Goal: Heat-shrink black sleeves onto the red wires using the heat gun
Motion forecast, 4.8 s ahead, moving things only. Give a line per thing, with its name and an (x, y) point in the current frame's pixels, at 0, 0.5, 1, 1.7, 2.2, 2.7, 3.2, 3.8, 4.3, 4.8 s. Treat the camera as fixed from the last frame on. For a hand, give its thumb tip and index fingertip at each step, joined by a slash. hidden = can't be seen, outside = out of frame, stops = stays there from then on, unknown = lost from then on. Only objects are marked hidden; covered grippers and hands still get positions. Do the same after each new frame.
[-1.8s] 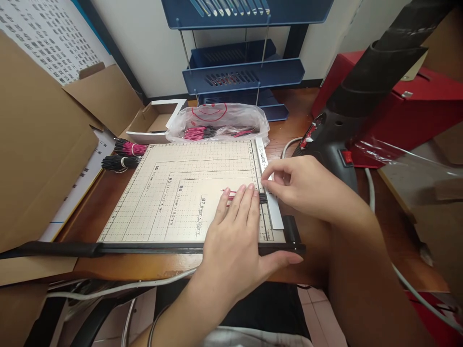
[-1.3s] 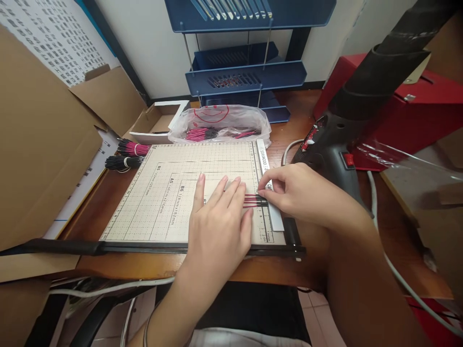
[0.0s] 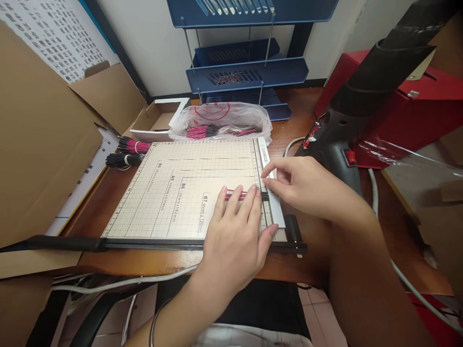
small bunch of red wires with black sleeves: (245, 196) (243, 194) (241, 193) (242, 194) (241, 194) stops
left hand: (274, 224)/(261, 192) (285, 234)/(261, 192) (288, 239)/(263, 193) (291, 243)/(265, 193) (292, 237)/(267, 192) (230, 213)/(226, 182) (226, 209)/(227, 182) (229, 203)/(241, 195) (229, 206)/(238, 193) (229, 210)/(234, 190)
right hand: (269, 180)/(263, 181) (264, 179)/(262, 183) (271, 190)/(265, 190) (265, 181)/(262, 183) (265, 176)/(262, 180) (247, 212)/(251, 182) (240, 216)/(249, 187) (240, 215)/(251, 187) (241, 214)/(248, 190) (240, 215)/(249, 190)

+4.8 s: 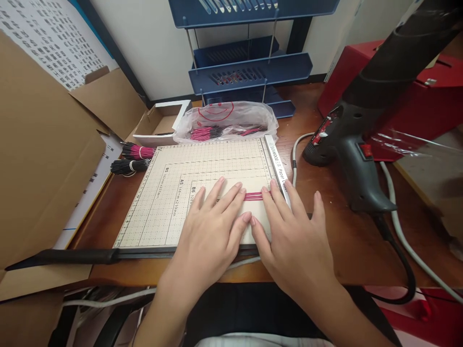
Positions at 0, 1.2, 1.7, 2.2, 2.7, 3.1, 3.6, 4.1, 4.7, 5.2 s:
small bunch of red wires with black sleeves: (251, 196) (251, 196) (250, 197) (250, 196) (246, 197) (246, 196) (247, 197) (258, 195) (261, 197) (262, 195)
left hand: (245, 212)/(246, 191) (250, 216)/(249, 194) (254, 219)/(247, 193) (259, 222)/(246, 192) (266, 237)/(234, 191) (263, 229)/(236, 193) (271, 236)/(238, 190) (291, 250)/(259, 192) (297, 256)/(258, 192) unknown
right hand: (256, 216)/(262, 190) (257, 217)/(257, 193) (258, 218)/(257, 193) (257, 218)/(257, 192) (256, 218)/(258, 191) (258, 220)/(259, 192) (256, 218)/(259, 192) (261, 219)/(258, 193) (290, 207)/(291, 171) (280, 182)/(277, 161)

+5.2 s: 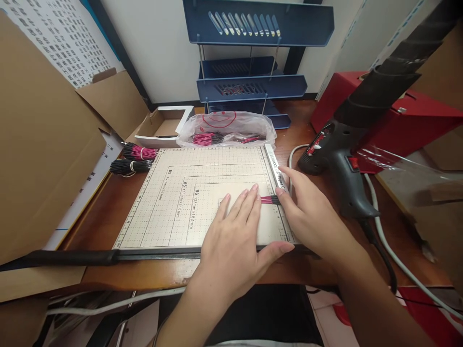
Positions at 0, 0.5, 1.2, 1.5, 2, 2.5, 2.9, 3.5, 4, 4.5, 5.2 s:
right hand: (281, 187)/(277, 168) (277, 189)/(278, 173) (277, 194)/(273, 174) (278, 190)/(273, 176) (278, 193)/(276, 200) (277, 193)/(274, 197) (279, 191)/(275, 177) (281, 195)/(276, 194) (281, 189)/(278, 183) (287, 191)/(285, 181) (284, 203)/(278, 182)

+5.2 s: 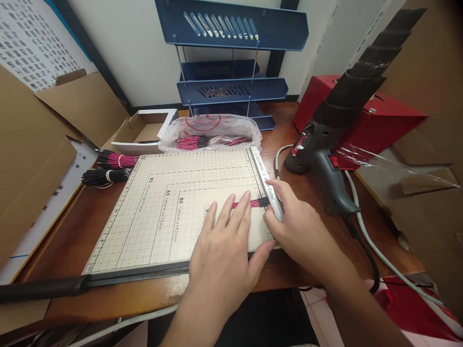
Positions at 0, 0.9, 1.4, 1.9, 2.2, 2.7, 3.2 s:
right hand: (271, 206)/(265, 185) (269, 200)/(265, 182) (267, 194)/(259, 196) (268, 197)/(262, 200) (272, 193)/(265, 196) (322, 187)/(336, 158) unknown

